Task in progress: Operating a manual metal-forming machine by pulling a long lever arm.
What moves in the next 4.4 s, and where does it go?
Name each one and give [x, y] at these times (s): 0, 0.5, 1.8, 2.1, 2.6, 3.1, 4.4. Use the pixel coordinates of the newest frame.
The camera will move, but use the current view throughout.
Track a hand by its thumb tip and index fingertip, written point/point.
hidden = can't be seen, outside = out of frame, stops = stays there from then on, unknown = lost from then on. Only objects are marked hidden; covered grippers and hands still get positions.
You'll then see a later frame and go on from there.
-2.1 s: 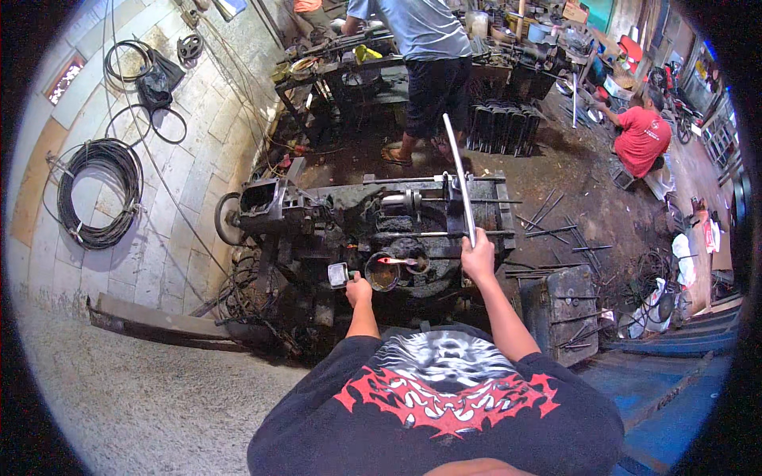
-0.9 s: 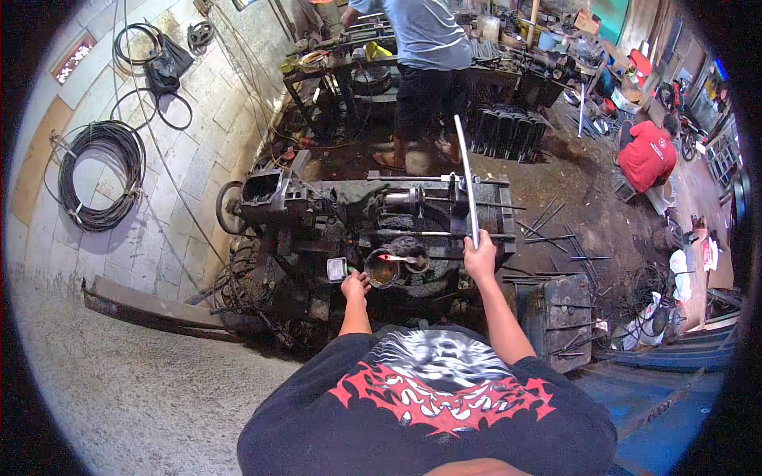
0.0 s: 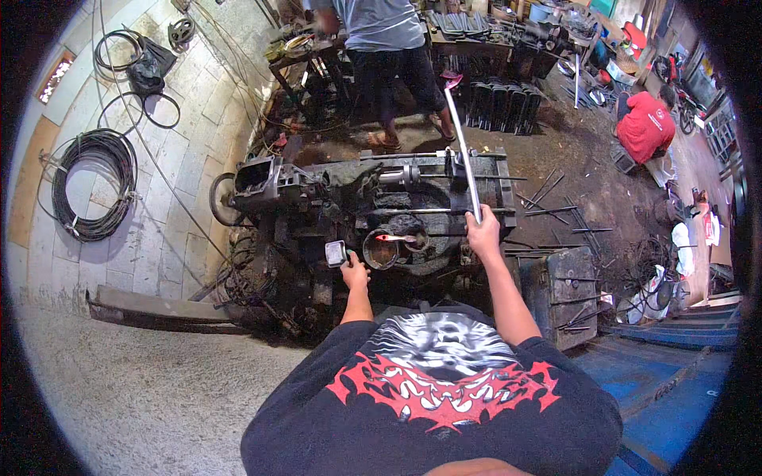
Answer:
long silver lever bar: [467, 157] [469, 155] [478, 161] [478, 161] [474, 155] [475, 154] [492, 175]
dark grey rag: [352, 182] [352, 182] [343, 177] [356, 161] [477, 193] [472, 161] [445, 92]
green-handled switch lever: [350, 253] [350, 254] [359, 260] [356, 260] [353, 256] [349, 259] [352, 270]
left hand: [353, 251]/[354, 261] [353, 253]/[351, 264] [375, 269]/[367, 267] [366, 265]/[365, 266] [353, 255]/[359, 259] [351, 254]/[354, 260] [351, 269]/[351, 274]
right hand: [468, 213]/[473, 210] [468, 213]/[473, 211] [350, 189]/[344, 166] [391, 165]/[384, 145] [478, 205]/[495, 189] [473, 182]/[484, 170] [455, 97]/[466, 98]

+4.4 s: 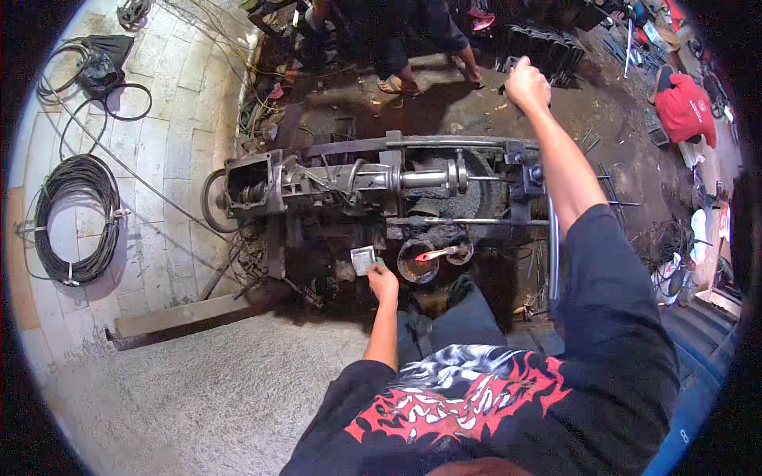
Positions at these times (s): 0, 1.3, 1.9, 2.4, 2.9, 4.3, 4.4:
long silver lever bar: [547, 169] [539, 167] [540, 161] [537, 152] [537, 148] [542, 167] [541, 165]
dark grey rag: [512, 71] [530, 231] [539, 220] [538, 178] [527, 164] [514, 117] [513, 116]
green-handled switch lever: [380, 263] [375, 250] [372, 249] [371, 251] [372, 252] [376, 259] [375, 260]
left hand: [379, 264]/[378, 267] [375, 248]/[384, 254] [368, 252]/[368, 252] [368, 256]/[371, 254] [368, 255]/[374, 253] [373, 263]/[378, 257] [372, 263]/[377, 257]
right hand: [513, 68]/[526, 69] [539, 245]/[558, 233] [537, 242]/[558, 227] [538, 193]/[553, 186] [536, 165]/[551, 161] [529, 96]/[536, 93] [530, 94]/[535, 90]

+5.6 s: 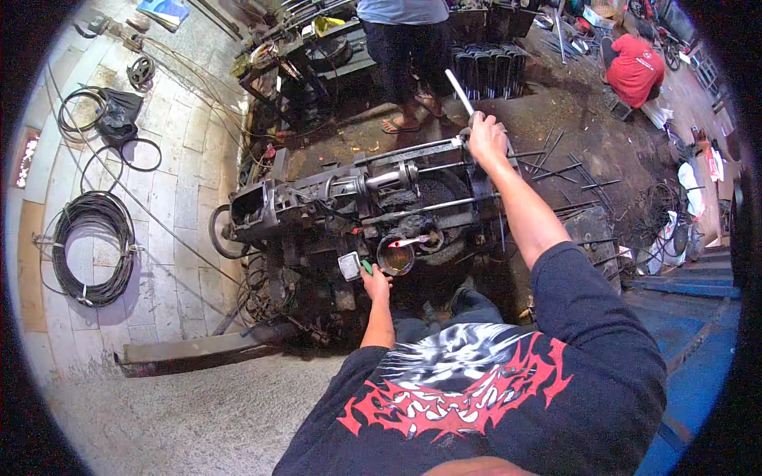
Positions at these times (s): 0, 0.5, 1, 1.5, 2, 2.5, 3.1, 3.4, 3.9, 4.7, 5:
dark grey rag: [469, 131] [482, 158] [503, 197] [501, 192] [491, 166] [481, 145] [472, 128] [467, 118] [456, 98] [452, 84] [468, 108]
right hand: [478, 127]/[482, 119] [482, 157]/[496, 150] [500, 200]/[515, 193] [499, 197]/[514, 187] [488, 168]/[502, 162] [480, 141]/[495, 140] [473, 124]/[486, 119] [470, 111]/[480, 110] [462, 90]/[469, 90] [460, 81]/[465, 75] [476, 107]/[479, 97]

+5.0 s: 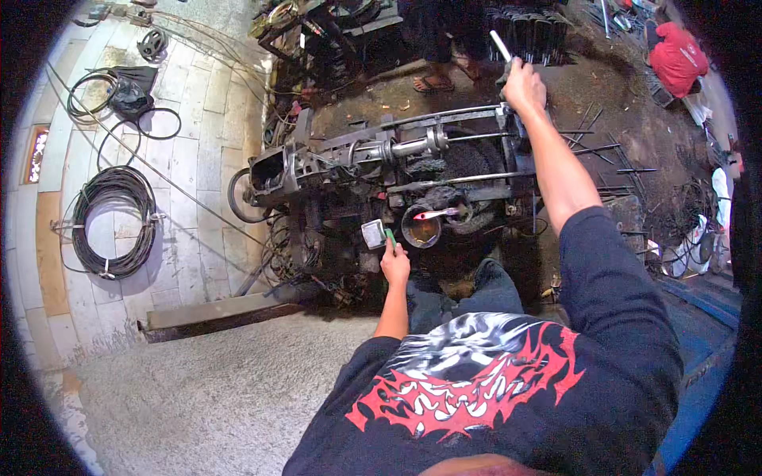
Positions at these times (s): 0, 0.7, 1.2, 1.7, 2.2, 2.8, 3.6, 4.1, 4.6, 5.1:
long silver lever bar: [530, 113] [534, 111] [539, 117] [539, 115] [539, 115] [540, 116] [541, 104] [541, 105] [535, 104] [547, 108]
dark grey rag: [506, 75] [537, 160] [543, 166] [543, 166] [544, 166] [545, 165] [551, 167] [546, 161] [539, 164] [555, 164]
green-handled switch lever: [391, 238] [388, 231] [384, 226] [385, 227] [387, 230] [388, 232] [398, 239] [396, 238] [405, 247] [405, 247]
left hand: [398, 245]/[389, 236] [393, 229]/[388, 226] [390, 221]/[387, 222] [392, 224]/[388, 222] [392, 227]/[387, 224] [393, 232]/[386, 229] [412, 250]/[414, 259] [397, 251]/[396, 257] [361, 217]/[363, 216] [384, 158]/[389, 153]
right hand: [515, 75]/[519, 64] [543, 171]/[557, 148] [549, 178]/[560, 167] [554, 178]/[558, 165] [554, 175]/[561, 164] [555, 177]/[563, 159] [559, 178]/[570, 161] [547, 170]/[554, 156] [540, 173]/[545, 161] [564, 175]/[574, 157]

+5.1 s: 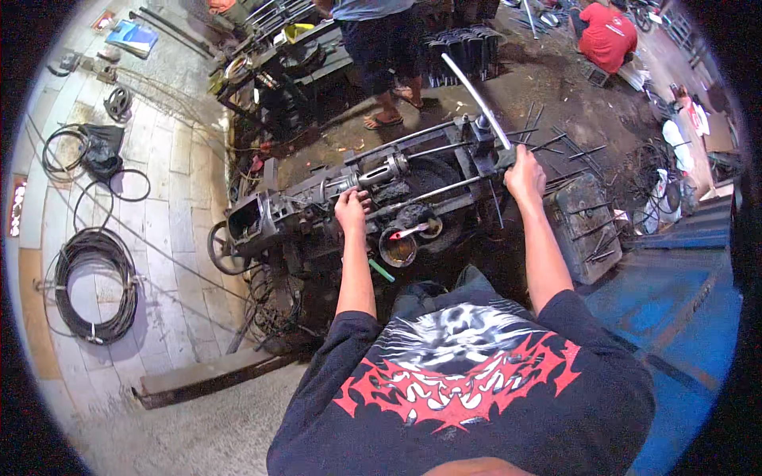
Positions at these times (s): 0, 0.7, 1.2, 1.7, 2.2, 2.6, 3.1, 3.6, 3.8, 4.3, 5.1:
dark grey rag: [506, 159] [510, 169] [504, 163] [498, 147] [513, 185] [520, 183] [548, 150] [530, 101] [521, 91] [555, 116] [524, 49]
left hand: [352, 190]/[356, 186] [422, 69]/[425, 76] [442, 58]/[442, 60] [432, 63]/[437, 69] [426, 69]/[429, 71] [436, 63]/[435, 64] [398, 90]/[399, 95] [375, 143]/[380, 143] [378, 159]/[386, 158] [445, 215]/[457, 220] [382, 261]/[386, 255]
right hand: [516, 166]/[521, 149] [520, 178]/[524, 166] [514, 172]/[517, 160] [506, 161]/[509, 147] [519, 203]/[529, 184] [525, 195]/[534, 183] [552, 157]/[555, 142] [536, 103]/[529, 88] [533, 94]/[522, 75] [553, 106]/[550, 105] [527, 57]/[526, 50]

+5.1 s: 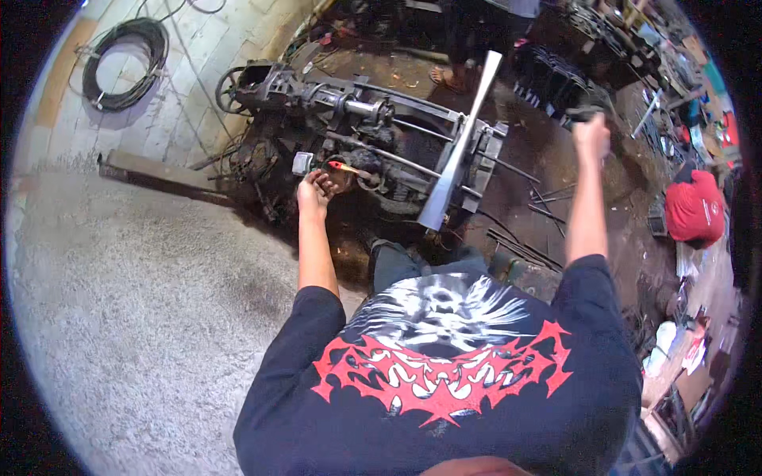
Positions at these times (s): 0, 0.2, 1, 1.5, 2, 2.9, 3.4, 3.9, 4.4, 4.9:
long silver lever bar: [464, 137] [464, 137] [464, 137] [464, 137] [473, 116] [480, 135] [462, 126] stops
dark grey rag: [586, 114] [615, 130] [356, 181] [361, 124] [341, 97] [333, 98] stops
thin dark metal rod: [491, 158] [491, 158] [491, 158] [491, 158] [491, 158] [491, 158] [491, 158] [529, 175] [571, 202] [534, 188]
left hand: [312, 173]/[319, 171] [307, 186]/[314, 184] [355, 179]/[369, 163] [350, 127]/[346, 119] [333, 105]/[322, 92] [310, 145]/[301, 139] [335, 192]/[331, 186] [371, 205]/[373, 198] [405, 147]/[409, 145] [418, 127]/[416, 135]
right hand: [582, 123]/[590, 118] [614, 136]/[625, 128] [368, 189]/[356, 164] [397, 133]/[389, 124] [505, 171]/[508, 168] [458, 86]/[468, 67] [509, 179]/[511, 163] [547, 196]/[551, 189] [543, 197]/[537, 198] [498, 174]/[493, 173]

